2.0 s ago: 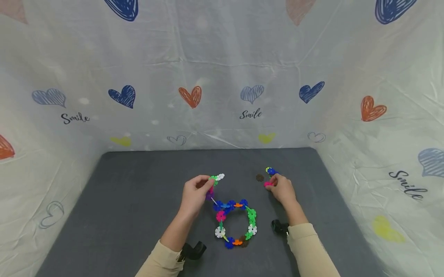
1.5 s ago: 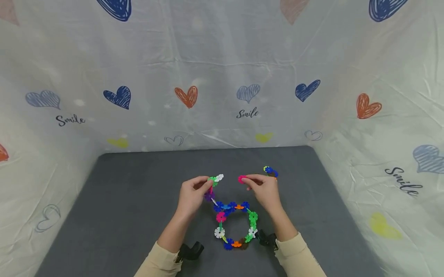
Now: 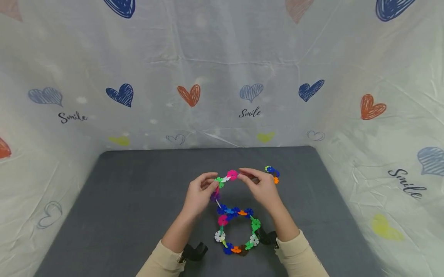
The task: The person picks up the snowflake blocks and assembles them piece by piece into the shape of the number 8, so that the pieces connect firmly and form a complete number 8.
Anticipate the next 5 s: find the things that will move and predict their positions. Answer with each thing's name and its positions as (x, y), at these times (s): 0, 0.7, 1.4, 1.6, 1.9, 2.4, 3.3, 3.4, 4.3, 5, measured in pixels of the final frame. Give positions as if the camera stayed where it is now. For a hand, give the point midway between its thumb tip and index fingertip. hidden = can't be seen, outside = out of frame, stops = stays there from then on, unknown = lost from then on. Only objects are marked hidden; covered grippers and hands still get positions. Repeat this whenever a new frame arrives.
pink snowflake block: (232, 175) (222, 180) (220, 178) (216, 177) (216, 177) (218, 180) (221, 179) (222, 178) (212, 184) (212, 185)
orange snowflake block: (276, 180) (274, 179) (266, 179) (254, 179) (236, 181) (227, 181) (229, 179) (229, 179) (218, 182) (218, 182)
right hand: (238, 174) (276, 179) (266, 182) (254, 180) (235, 184) (226, 183) (229, 179) (229, 179) (246, 201) (258, 177)

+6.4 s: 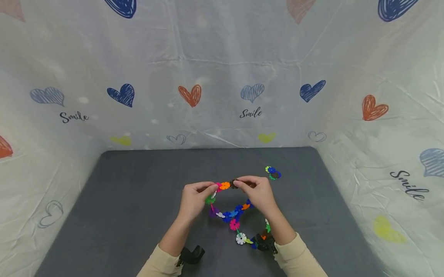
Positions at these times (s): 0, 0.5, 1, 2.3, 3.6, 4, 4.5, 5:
multicolored snowflake block assembly: (237, 212) (236, 213) (236, 213) (234, 212) (247, 214) (243, 216) (238, 212) (238, 213)
pink snowflake block: (219, 186) (220, 186) (221, 186) (223, 183) hidden (215, 200) (210, 197) (210, 198)
orange snowflake block: (225, 185) (226, 187) (228, 187) (230, 185) (225, 186) (219, 194) (214, 192) (214, 192)
brown snowflake block: (234, 184) (233, 186) (235, 184) (237, 183) (229, 182) (221, 187) stops
left hand: (216, 186) (217, 185) (219, 186) (221, 185) (225, 183) (219, 186) (214, 186) (214, 186)
right hand: (233, 183) (233, 185) (234, 183) (238, 186) (228, 180) (247, 172) (272, 169) (270, 173)

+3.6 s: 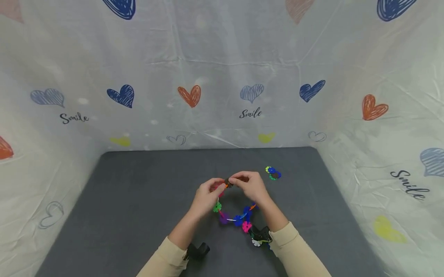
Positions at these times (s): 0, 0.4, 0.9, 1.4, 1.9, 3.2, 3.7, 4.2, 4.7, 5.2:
multicolored snowflake block assembly: (247, 215) (243, 216) (238, 213) stops
orange snowflake block: (225, 186) (218, 195) (213, 192) (213, 193) (214, 194) (215, 193) (217, 193) (216, 191) (218, 192) hidden
brown snowflake block: (228, 182) (221, 187) (217, 184) (218, 186) (218, 187) stops
blue snowflake block: (271, 171) (272, 170) (272, 170) (269, 171) (254, 174) (227, 187) stops
left hand: (225, 184) (219, 187) (213, 186) (213, 186) (213, 187) (217, 188) stops
right hand: (228, 180) (247, 172) (272, 169) (270, 173) (253, 176) (227, 188) (227, 188) (231, 187) (228, 189) (239, 181)

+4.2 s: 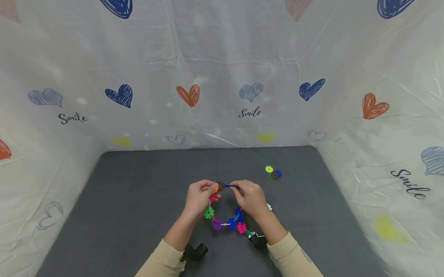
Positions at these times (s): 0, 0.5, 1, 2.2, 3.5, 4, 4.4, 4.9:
pink snowflake block: (213, 198) (214, 198) (213, 200) (211, 203) hidden (210, 211) (207, 218) (207, 216)
orange snowflake block: (216, 191) (217, 192) hidden hidden hidden hidden (212, 210) hidden
blue snowflake block: (228, 186) (228, 187) (227, 188) (225, 190) (229, 191) (225, 196) (222, 200) (221, 199)
brown snowflake block: (275, 175) (275, 175) (275, 175) (254, 181) (236, 189) (228, 192) stops
left hand: (217, 186) (219, 187) (218, 187) (220, 189) (223, 191) stops
right hand: (230, 187) (228, 189) (239, 180) (254, 181) (235, 187) (261, 172) (278, 172) (275, 174)

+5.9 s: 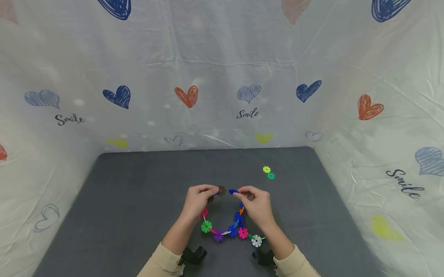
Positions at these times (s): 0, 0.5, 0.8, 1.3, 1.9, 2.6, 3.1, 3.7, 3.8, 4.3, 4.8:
multicolored snowflake block assembly: (239, 219) (239, 219) (239, 220) (241, 220) (236, 216) (236, 216) (235, 215) (236, 215) (236, 215) (236, 215) (229, 215)
pink snowflake block: (205, 212) (204, 213) (205, 214) (208, 215) (203, 214) (202, 215) (202, 214) (202, 213) (203, 213) (202, 214) (195, 219)
blue snowflake block: (233, 192) (228, 193) (229, 194) (229, 193) (223, 195) (223, 196) (222, 194) (222, 194) (222, 194) (220, 195) (216, 197)
green snowflake block: (271, 175) (271, 175) (271, 175) (271, 175) (270, 175) (269, 176) (238, 192) (231, 195) (231, 195) (228, 195) (222, 199)
right hand: (234, 194) (228, 196) (228, 196) (229, 193) (268, 174) (268, 180) (238, 193) (230, 195) (230, 195) (234, 188) (267, 169)

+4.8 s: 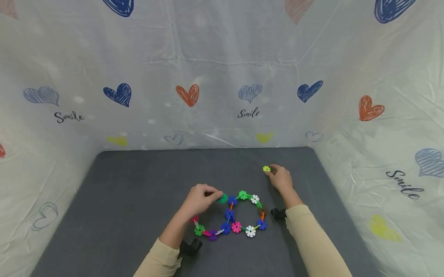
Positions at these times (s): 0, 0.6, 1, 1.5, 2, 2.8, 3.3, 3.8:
multicolored snowflake block assembly: (230, 215) (230, 217) (236, 211) (239, 211) (238, 211) (235, 202) (233, 198) (233, 196)
pink snowflake block: (196, 219) (194, 225) (205, 230) (210, 232) (210, 235) (221, 237) (221, 234) (220, 233)
orange snowflake block: hidden hidden (203, 221) (206, 223) (207, 227) (215, 230) stops
yellow snowflake block: (266, 168) (265, 174) (237, 185) (227, 194) (227, 200) (226, 200) (226, 197) (225, 194)
left hand: (220, 195) (215, 192) (213, 191) (215, 191) (216, 196) (223, 201) (223, 196) (223, 195)
right hand: (267, 169) (265, 175) (239, 187) (226, 196) (233, 200) (231, 202) (229, 197) (229, 195)

